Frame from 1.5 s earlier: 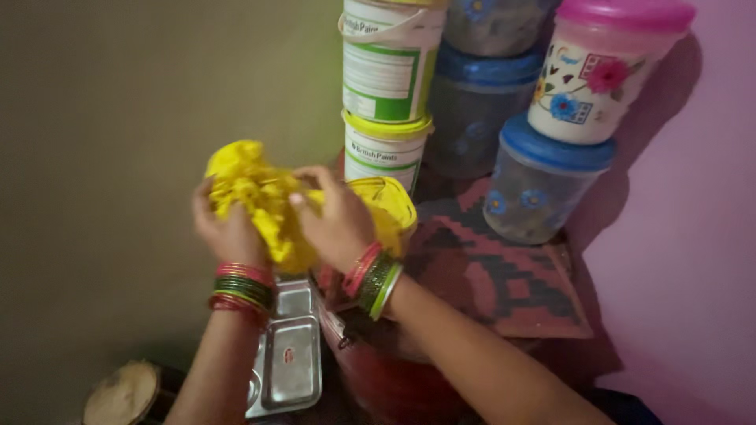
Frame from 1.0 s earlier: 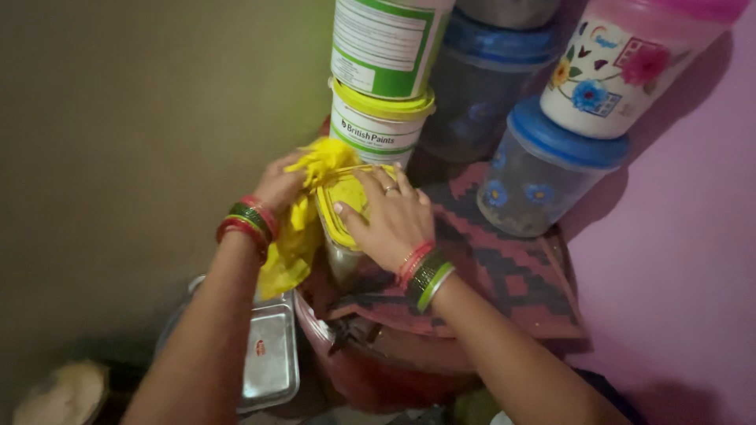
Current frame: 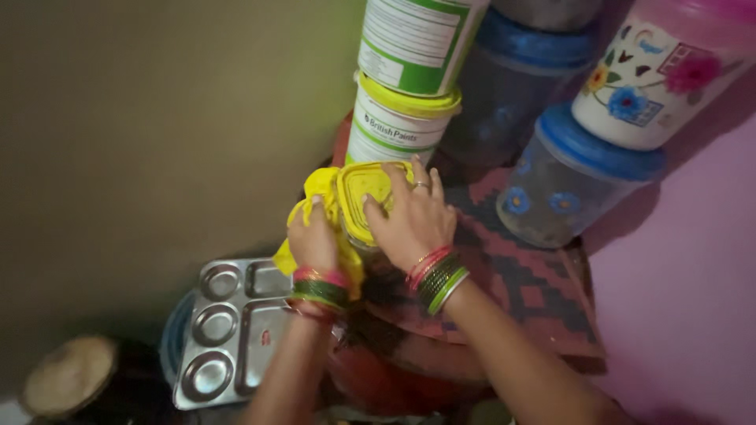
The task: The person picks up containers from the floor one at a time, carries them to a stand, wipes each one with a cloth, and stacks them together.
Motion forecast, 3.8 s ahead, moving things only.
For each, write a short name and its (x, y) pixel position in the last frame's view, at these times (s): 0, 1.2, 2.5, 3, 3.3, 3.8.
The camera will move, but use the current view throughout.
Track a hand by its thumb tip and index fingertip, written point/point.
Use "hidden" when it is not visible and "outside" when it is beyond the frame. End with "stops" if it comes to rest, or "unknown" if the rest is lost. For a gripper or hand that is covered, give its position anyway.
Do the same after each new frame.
yellow wiping cloth: (319, 224) (295, 235) (304, 248) (342, 309) (378, 303) (480, 272)
square floral container with yellow lid: (372, 215) (362, 223) (362, 212) (341, 214) (335, 205) (335, 205)
left hand: (322, 198)/(329, 201) (278, 199)/(293, 193) (304, 242)/(307, 245) (378, 282)/(331, 280) (413, 280)/(381, 272) (455, 244)/(443, 238)
right hand: (370, 201)/(389, 164) (399, 217)/(397, 185) (407, 199)/(398, 171) (385, 209)/(403, 171) (401, 239)/(410, 217) (489, 264)/(484, 238)

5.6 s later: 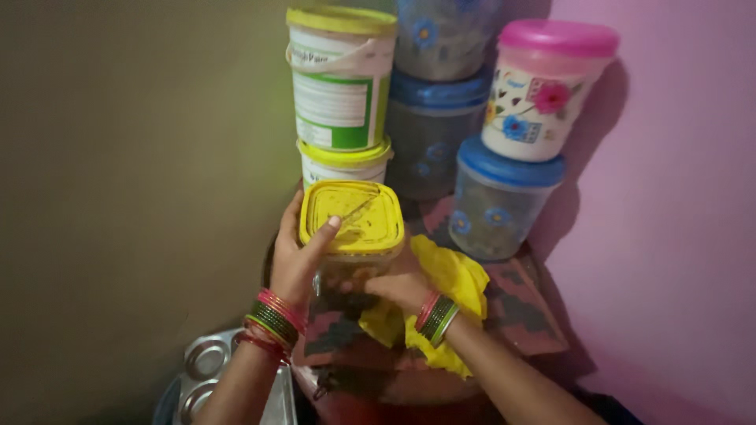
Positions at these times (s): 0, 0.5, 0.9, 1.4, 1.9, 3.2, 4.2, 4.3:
square floral container with yellow lid: (351, 246) (401, 171) (454, 69) outside outside outside outside outside
left hand: (333, 219)/(307, 190) (372, 113)/(365, 86) outside (320, 1)/outside (302, 37)/outside (292, 15)/outside (205, 202)/(174, 171) (183, 239)/(147, 206)
right hand: (354, 283)/(348, 248) (395, 207)/(457, 107) (449, 77)/outside outside outside outside (227, 203)/(243, 142) (207, 236)/(220, 172)

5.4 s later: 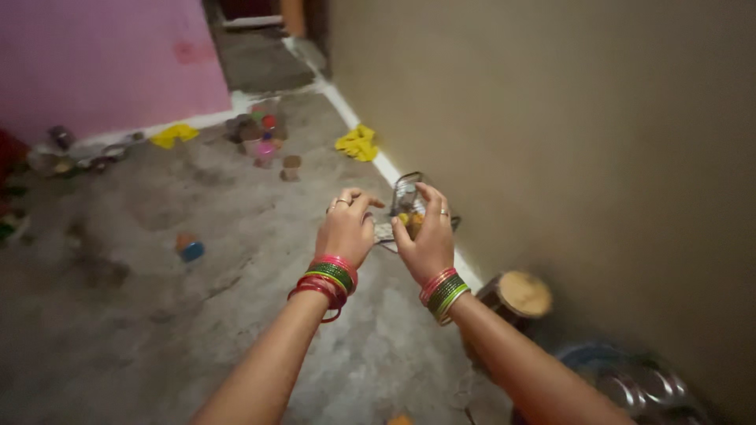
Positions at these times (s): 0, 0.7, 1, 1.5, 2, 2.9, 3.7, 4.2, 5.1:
left hand: (368, 218)/(378, 206) (273, 148)/(272, 137) (242, 121)/(240, 109) (209, 82)/(205, 71) (204, 61)/(204, 51) (187, 40)/(189, 31) (203, 42)/(211, 39) (218, 61)/(229, 58) (238, 101)/(247, 102)
right hand: (395, 219)/(422, 184) (297, 143)/(311, 116) (263, 109)/(275, 85) (228, 74)/(238, 55) (219, 60)/(230, 43) (210, 39)/(224, 30) (219, 48)/(235, 46) (225, 64)/(239, 65) (241, 109)/(260, 111)

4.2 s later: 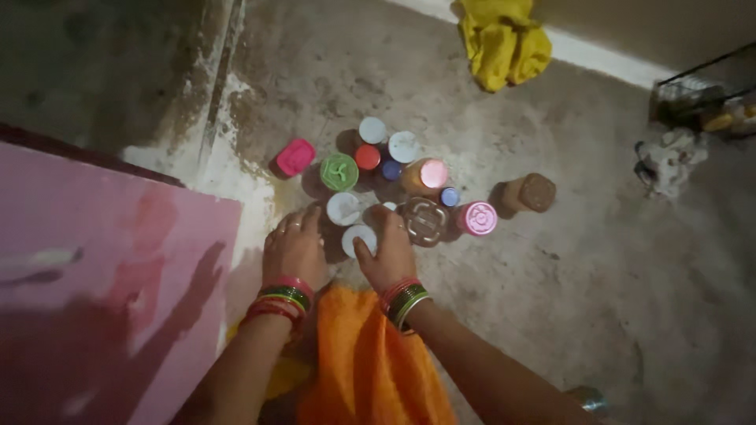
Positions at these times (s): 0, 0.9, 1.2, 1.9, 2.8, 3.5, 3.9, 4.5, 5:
round jar with grey lid: (344, 210) (360, 207) (363, 213) (410, 228) outside outside outside outside outside
left hand: (319, 241)/(313, 205) (332, 214)/(337, 194) (321, 221)/(333, 192) (395, 311)/(382, 180) unknown
right hand: (355, 240)/(376, 209) (342, 215)/(359, 182) (341, 223)/(363, 180) (351, 290)/(442, 193) outside outside outside outside outside

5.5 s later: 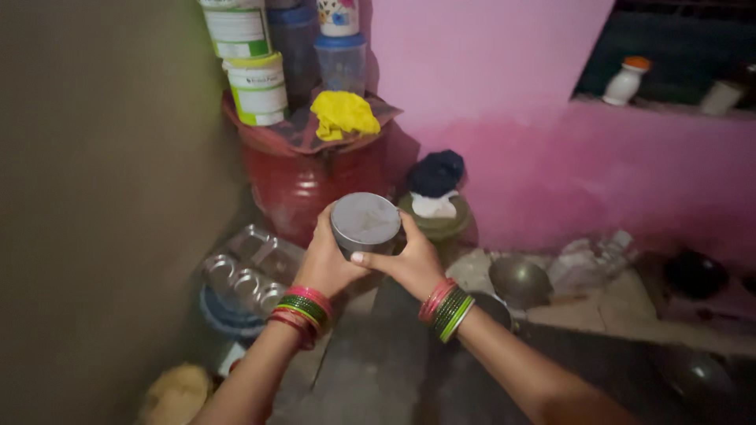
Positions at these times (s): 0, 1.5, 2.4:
round jar with grey lid: (365, 229) (279, 96) (268, 96)
left hand: (377, 257)/(337, 201) (297, 101)/(250, 87) (289, 100)/(244, 91)
right hand: (358, 259)/(383, 210) (285, 106)/(288, 80) (322, 99)/(313, 86)

